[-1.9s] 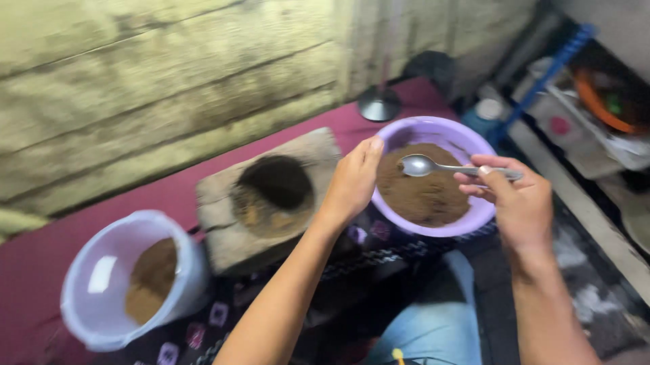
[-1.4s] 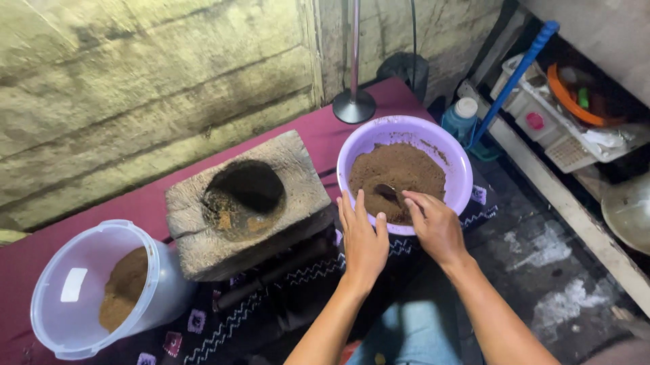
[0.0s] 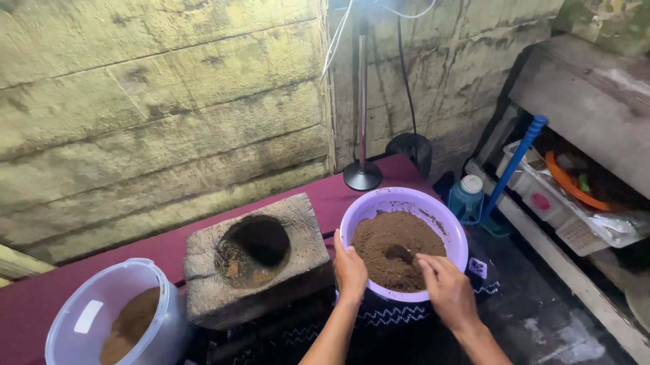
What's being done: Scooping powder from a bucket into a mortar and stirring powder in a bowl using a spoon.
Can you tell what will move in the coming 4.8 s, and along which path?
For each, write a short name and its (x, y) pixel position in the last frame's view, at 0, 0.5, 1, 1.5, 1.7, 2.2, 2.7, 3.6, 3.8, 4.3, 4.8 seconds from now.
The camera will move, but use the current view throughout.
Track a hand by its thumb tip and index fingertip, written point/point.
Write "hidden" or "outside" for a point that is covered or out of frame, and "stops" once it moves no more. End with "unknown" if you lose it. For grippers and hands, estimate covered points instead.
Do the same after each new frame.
metal spoon: (408, 258) (401, 249) (401, 247) (405, 270) (403, 258) (404, 239) (410, 234) (410, 239) (400, 252) (384, 252) (387, 250)
right hand: (422, 265)/(417, 257) (409, 254)/(404, 250) (419, 256)/(408, 255) (421, 280)/(415, 273) (413, 265)/(410, 260) (416, 252)/(409, 245) (419, 241)/(415, 237) (419, 240)/(415, 237) (406, 259)/(403, 255) (395, 257)/(392, 253) (401, 260)/(395, 261)

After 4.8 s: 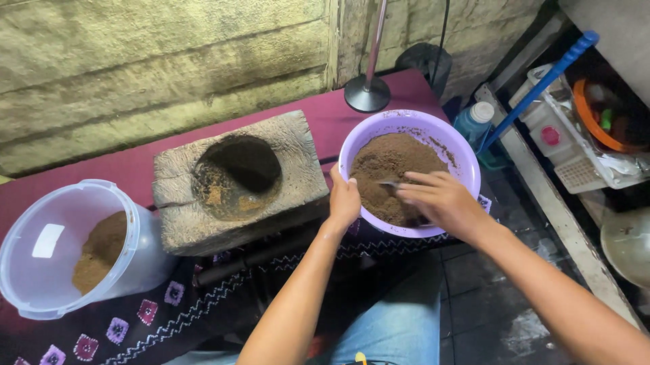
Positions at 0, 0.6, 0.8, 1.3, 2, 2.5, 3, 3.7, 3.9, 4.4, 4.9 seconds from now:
metal spoon: (394, 186) (405, 206) (428, 165) (412, 188) (447, 172) (403, 176) (406, 220) (393, 142) (402, 169) (438, 176) (433, 174)
right hand: (409, 198)/(402, 199) (415, 221)/(409, 216) (440, 176)/(436, 172) (430, 205)/(424, 201) (466, 183)/(465, 180) (422, 191)/(421, 181) (436, 237)/(429, 228) (403, 151)/(396, 142) (434, 177)/(417, 171) (449, 189)/(448, 187) (454, 188)/(455, 186)

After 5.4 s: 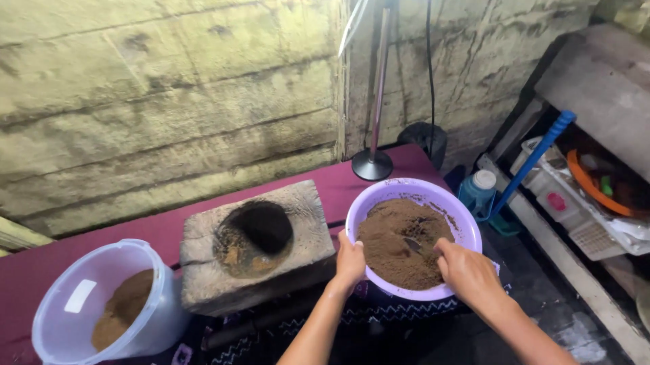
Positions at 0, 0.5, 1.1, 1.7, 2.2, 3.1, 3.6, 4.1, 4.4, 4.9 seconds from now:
metal spoon: (422, 246) (408, 201) (442, 224) (423, 229) (392, 213) (419, 263) (462, 237) (438, 248) (428, 234) (397, 211)
right hand: (444, 261)/(439, 252) (427, 208)/(421, 203) (451, 235)/(448, 234) (446, 247)/(436, 237) (422, 218)/(408, 213) (458, 291)/(445, 276) (475, 249)/(480, 247) (450, 257)/(443, 252) (451, 252)/(440, 243) (412, 218)/(399, 212)

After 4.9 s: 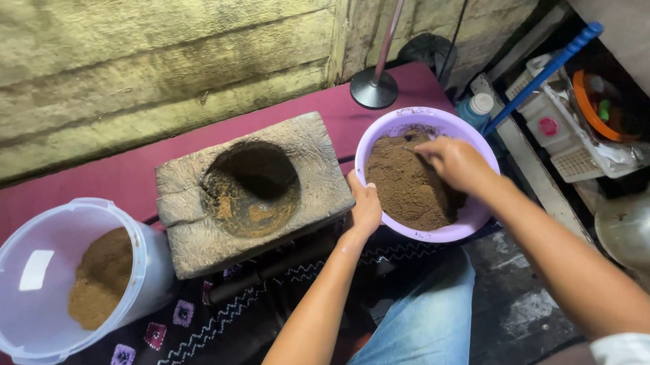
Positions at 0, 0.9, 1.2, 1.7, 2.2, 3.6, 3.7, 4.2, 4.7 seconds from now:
metal spoon: (411, 148) (452, 167) (434, 163) (429, 197) (396, 157) (440, 176) (433, 194) (420, 197) (435, 207)
right hand: (429, 156)/(414, 149) (477, 194)/(465, 182) (461, 183)/(451, 172) (458, 221)/(440, 204) (422, 156)/(406, 154) (461, 196)/(449, 186) (451, 210)/(439, 195) (440, 217)/(427, 202) (465, 228)/(446, 209)

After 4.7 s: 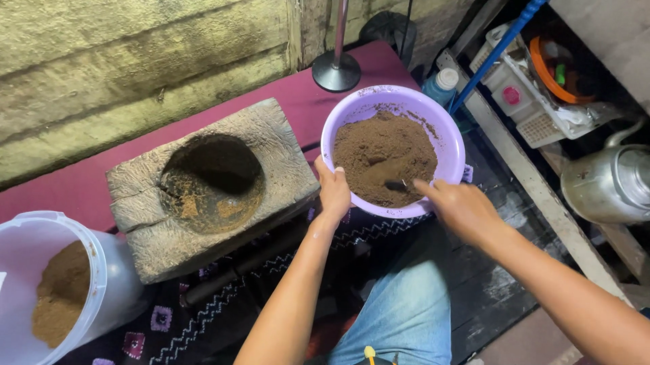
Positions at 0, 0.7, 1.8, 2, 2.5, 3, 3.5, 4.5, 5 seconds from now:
metal spoon: (405, 185) (405, 155) (403, 149) (371, 144) (372, 115) (379, 157) (400, 132) (409, 157) (401, 191)
right hand: (435, 202)/(416, 185) (418, 164)/(410, 158) (436, 189)/(413, 154) (398, 155)/(376, 144) (388, 114)/(382, 117) (409, 177)/(396, 164) (425, 152)/(410, 135) (428, 169)/(412, 159) (439, 210)/(419, 194)

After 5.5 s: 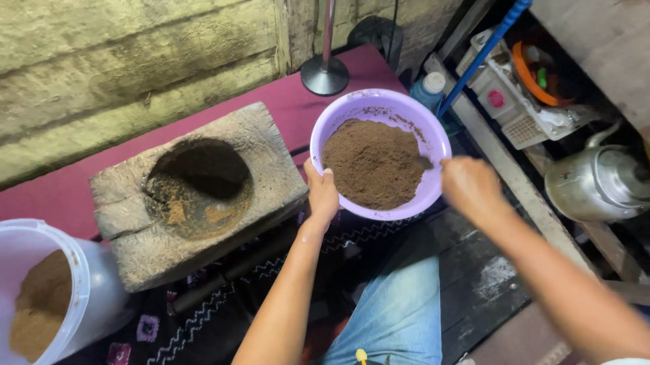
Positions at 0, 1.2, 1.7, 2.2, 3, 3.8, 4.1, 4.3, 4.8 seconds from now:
metal spoon: (432, 163) (398, 166) (391, 156) (394, 135) (374, 139) (381, 152) (382, 144) (361, 169) (422, 148)
right hand: (441, 172)/(446, 175) (420, 194)/(415, 172) (422, 168)/(404, 158) (421, 147)/(409, 142) (406, 157)/(390, 139) (411, 176)/(397, 156) (412, 166)/(397, 145) (387, 176)/(371, 173) (434, 160)/(430, 159)

